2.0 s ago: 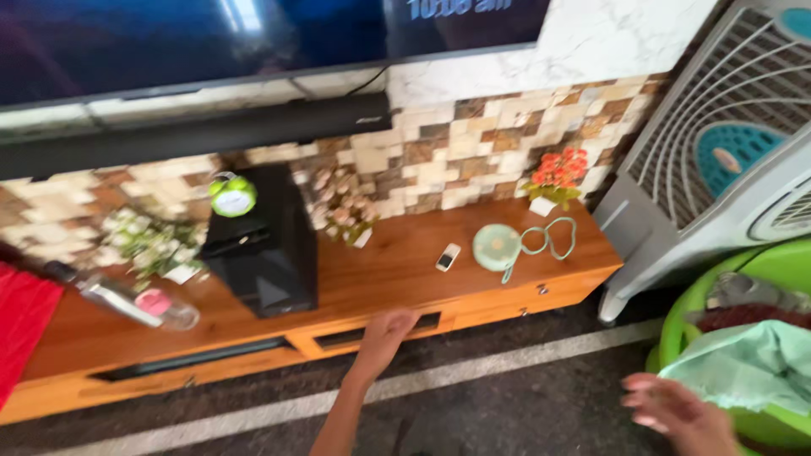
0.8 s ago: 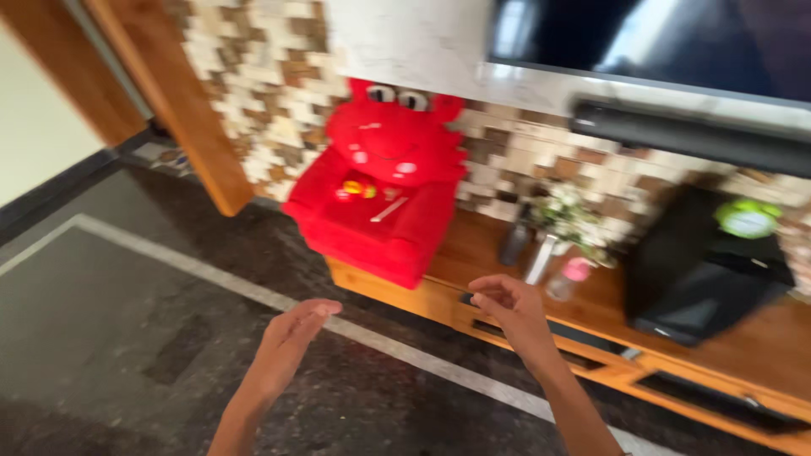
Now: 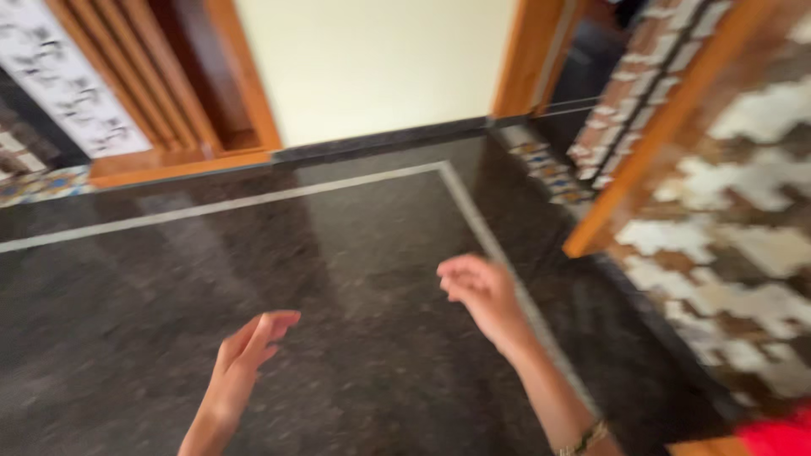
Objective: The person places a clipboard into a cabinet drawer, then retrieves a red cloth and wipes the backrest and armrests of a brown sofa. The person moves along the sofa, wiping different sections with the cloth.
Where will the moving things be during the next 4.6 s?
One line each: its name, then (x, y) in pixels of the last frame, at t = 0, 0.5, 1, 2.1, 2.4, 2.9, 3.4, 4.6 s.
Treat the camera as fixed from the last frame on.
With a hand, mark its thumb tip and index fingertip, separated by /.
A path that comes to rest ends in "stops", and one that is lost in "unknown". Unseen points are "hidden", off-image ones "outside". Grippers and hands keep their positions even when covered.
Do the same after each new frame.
left hand: (266, 315)/(293, 313) (99, 214)/(114, 210) outside outside outside outside outside outside
right hand: (446, 280)/(442, 271) (252, 175)/(252, 176) (17, 106)/(20, 108) outside outside outside/(12, 1) outside outside

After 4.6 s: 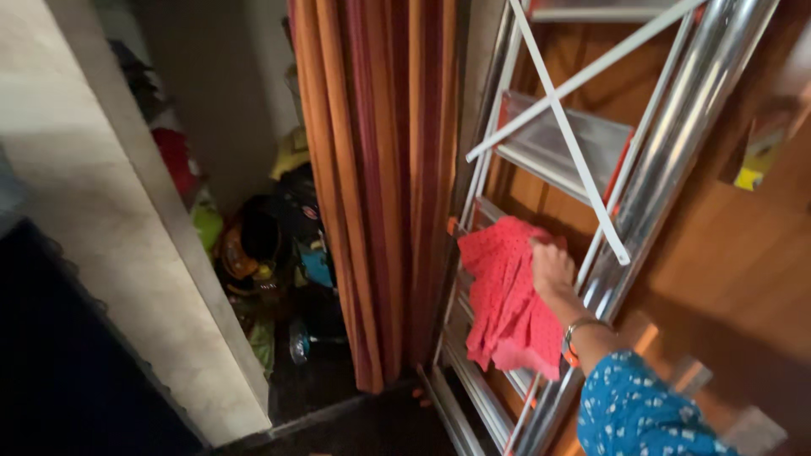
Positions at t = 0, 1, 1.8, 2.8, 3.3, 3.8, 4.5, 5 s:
red dotted cloth: (509, 294) (384, 335) (306, 383) outside outside hidden outside outside
left hand: (330, 397)/(329, 395) (343, 306)/(380, 305) (230, 348)/(265, 340) outside outside unknown
right hand: (538, 250)/(529, 239) (435, 371)/(440, 371) (383, 350)/(387, 352) (236, 390)/(224, 403) outside outside outside outside

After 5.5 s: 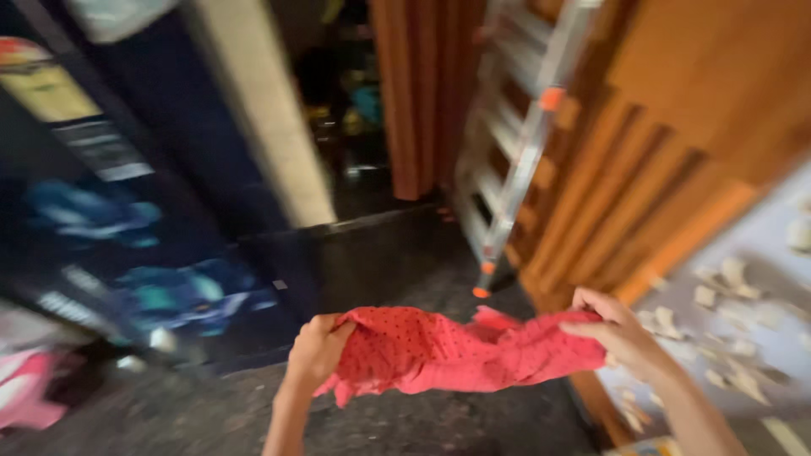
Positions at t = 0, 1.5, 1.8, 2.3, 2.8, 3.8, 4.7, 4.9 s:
red dotted cloth: (456, 352) outside outside outside outside outside outside outside
left hand: (350, 324)/(348, 322) outside outside outside outside outside outside outside
right hand: (565, 326)/(583, 326) outside outside outside outside outside outside outside

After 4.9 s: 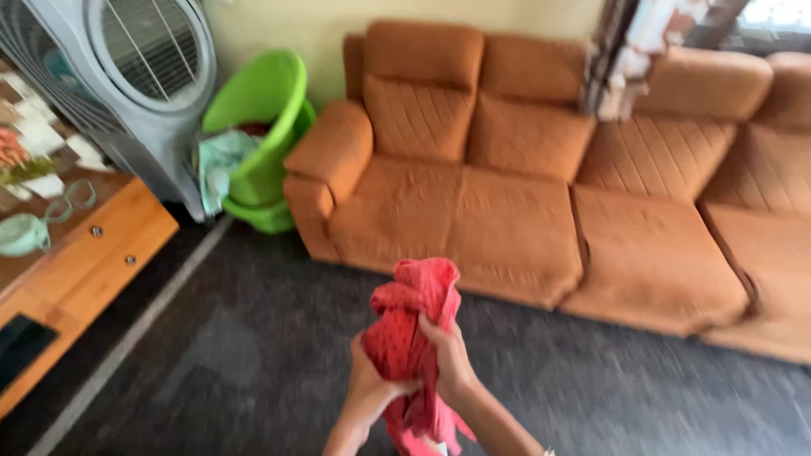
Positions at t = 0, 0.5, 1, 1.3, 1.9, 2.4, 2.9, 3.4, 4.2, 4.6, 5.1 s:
red dotted cloth: (416, 345) (369, 233) (415, 195) (404, 198) (397, 237) (375, 231) (390, 239) (395, 218) (384, 266) (353, 144) (305, 192)
left hand: (420, 384)/(379, 333) (371, 253)/(363, 220) (370, 198)/(367, 190) (343, 207)/(323, 181) (342, 215)/(319, 196) (339, 216)/(315, 197) (340, 216)/(314, 195) (343, 216)/(317, 188) (329, 234)/(294, 213) (330, 213)/(279, 223) (330, 228)/(293, 240)
right hand: (428, 322)/(423, 304) (400, 210)/(419, 194) (422, 191)/(438, 183) (402, 195)/(413, 182) (373, 211)/(378, 207) (370, 228)/(357, 225) (375, 244)/(366, 230) (386, 211)/(381, 197) (389, 247)/(390, 231) (356, 149)/(359, 132) (312, 191)/(293, 186)

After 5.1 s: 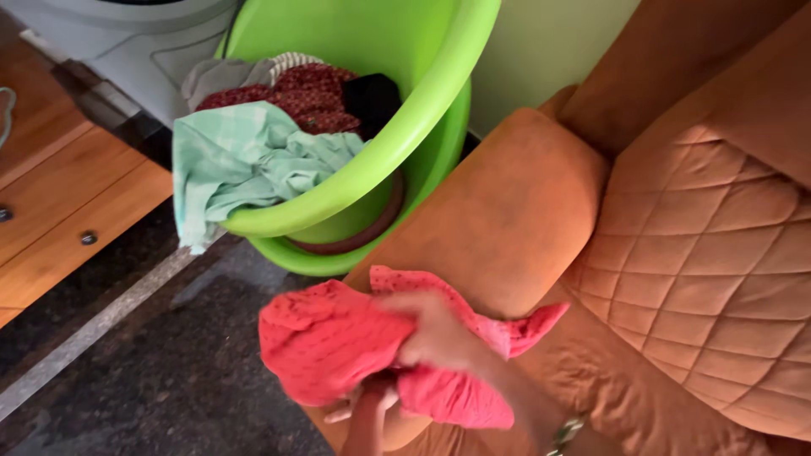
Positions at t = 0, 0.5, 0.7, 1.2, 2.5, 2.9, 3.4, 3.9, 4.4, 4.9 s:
red dotted cloth: (393, 348) (529, 226) (486, 254) outside outside outside (573, 267) (485, 279) (652, 200) (594, 273)
left hand: (423, 354)/(349, 338) (441, 385)/(329, 344) (441, 383)/(332, 342) outside/(336, 406) outside (486, 290)/(462, 255) (501, 326)/(417, 259) (459, 314)/(388, 271) (495, 348)/(409, 282) (494, 367)/(418, 299)
right hand: (410, 354)/(375, 309) (543, 242)/(540, 185) (506, 323)/(488, 264) outside outside outside (592, 234)/(606, 176) (478, 258)/(462, 228) (644, 156)/(641, 130) (593, 230)/(579, 200)

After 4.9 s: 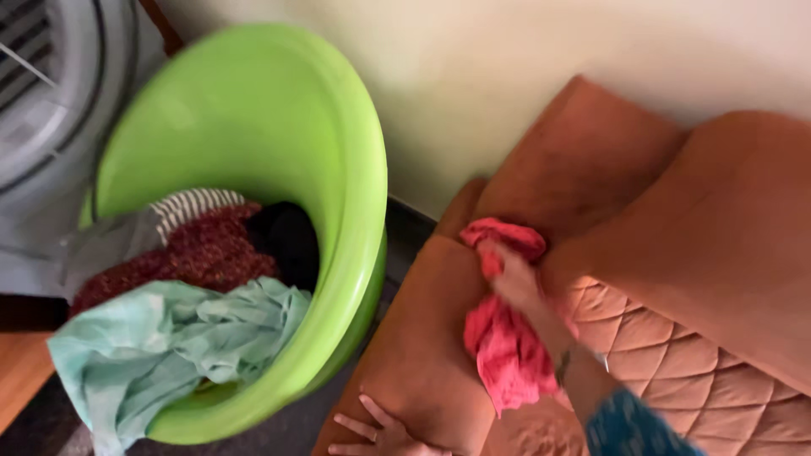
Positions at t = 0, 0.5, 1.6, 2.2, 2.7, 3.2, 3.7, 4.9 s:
red dotted cloth: (509, 323) outside outside outside outside outside outside (534, 356)
left hand: (443, 447)/(360, 396) (473, 367)/(448, 308) outside/(773, 191) (786, 332)/(761, 174) (774, 314)/(779, 160) (766, 308)/outside (639, 287)/(724, 192) (514, 300)/(524, 268)
right hand: (500, 282)/(483, 256) outside outside outside outside (791, 373)/outside outside (545, 315)/(533, 297)

